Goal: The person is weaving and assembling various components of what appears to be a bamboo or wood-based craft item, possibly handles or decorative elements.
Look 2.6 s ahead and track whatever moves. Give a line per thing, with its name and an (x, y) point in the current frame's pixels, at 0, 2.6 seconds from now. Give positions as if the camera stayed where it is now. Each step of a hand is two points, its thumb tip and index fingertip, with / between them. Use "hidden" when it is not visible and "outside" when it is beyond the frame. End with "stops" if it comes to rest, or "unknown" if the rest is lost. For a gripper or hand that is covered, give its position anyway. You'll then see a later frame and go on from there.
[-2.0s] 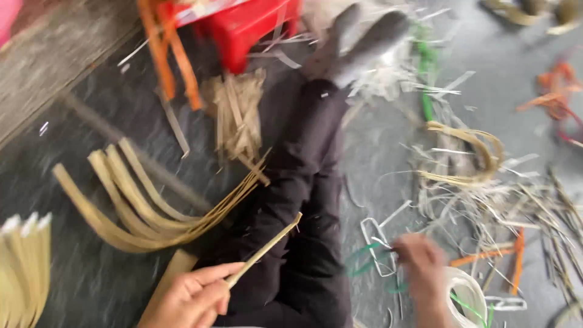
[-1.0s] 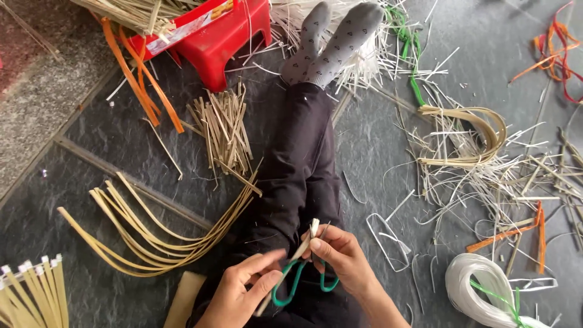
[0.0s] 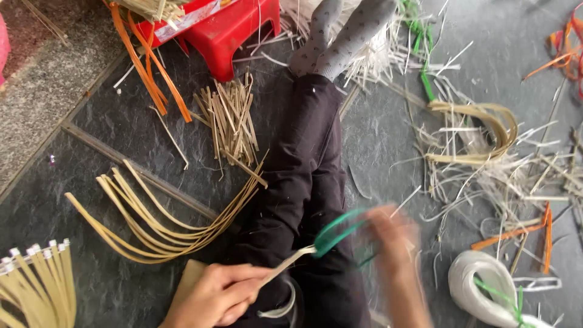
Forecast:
left hand: (258, 279)/(275, 267) (299, 203)/(297, 201)
right hand: (374, 222)/(366, 226) (250, 197)/(249, 183)

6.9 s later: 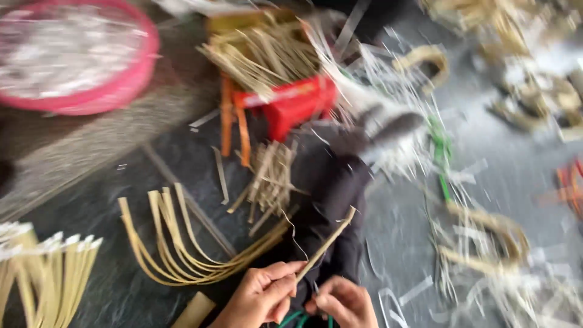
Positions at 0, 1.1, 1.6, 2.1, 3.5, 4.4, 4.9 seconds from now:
green-handled scissors: (308, 314) (299, 290) (345, 300) hidden (400, 312) hidden hidden
short bamboo strip with bent tip: (323, 248) (318, 276) (301, 271) (290, 267) (286, 253) (324, 270) (335, 273)
left hand: (294, 282)/(310, 268) (277, 295)/(290, 285) unknown
right hand: (320, 293)/(320, 297) (311, 291)/(311, 294) (357, 272)/(351, 274) (354, 289)/(346, 289) (426, 289)/(417, 289) (371, 259)/(360, 257) (387, 263)/(379, 262)

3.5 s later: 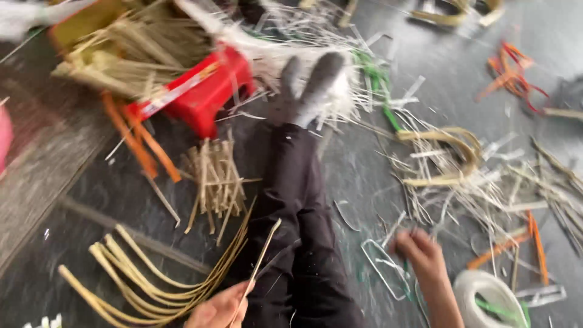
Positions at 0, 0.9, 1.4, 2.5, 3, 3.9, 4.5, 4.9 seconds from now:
short bamboo strip with bent tip: (260, 261) (296, 265) (314, 260) (439, 190) (334, 202) (339, 229) (314, 234) (304, 242)
long curved bamboo strip: (118, 323) (118, 323) (118, 323) (118, 323) (118, 323) outside outside outside
left hand: (233, 303)/(249, 287) (231, 265)/(236, 266) (351, 258)/(336, 240) (319, 285)/(324, 265) (230, 232)/(227, 227) (232, 243)/(234, 235) outside outside
right hand: (403, 238)/(396, 241) (336, 237)/(326, 238) (357, 231)/(350, 232) (443, 222)/(441, 226) (385, 224)/(379, 215) (392, 236)/(385, 226) (371, 246)/(368, 247) (367, 255)/(359, 254)

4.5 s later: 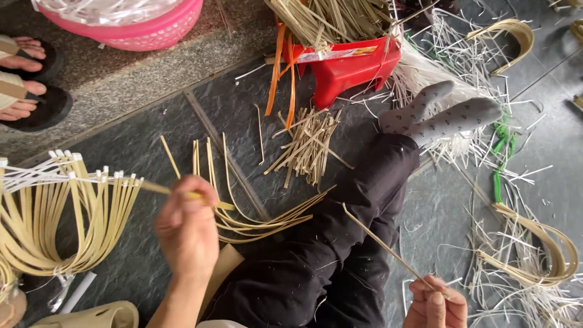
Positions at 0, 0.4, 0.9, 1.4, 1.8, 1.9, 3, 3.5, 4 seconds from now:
short bamboo strip with bent tip: (386, 248) (380, 248) (303, 256) (317, 260) (316, 263) (316, 263) (299, 285) hidden hidden
long curved bamboo strip: (187, 195) (220, 217) (248, 226) (258, 228) (256, 231) (256, 231) (240, 223) (281, 214) (253, 169)
left hand: (200, 203)/(199, 192) (199, 198)/(202, 175) (337, 289)/(345, 268) (336, 292)/(346, 280) (331, 295)/(338, 284) (331, 294)/(339, 283) (324, 298)/(332, 290) (307, 310)/(314, 303) (272, 293)/(282, 286)
right hand: (440, 296)/(436, 294) (439, 301)/(432, 295) (367, 280)/(363, 273) (341, 292)/(344, 280) (339, 294)/(343, 281) (339, 293)/(342, 282) (344, 305)/(345, 300) (352, 319)/(352, 317) (385, 283)/(377, 275)

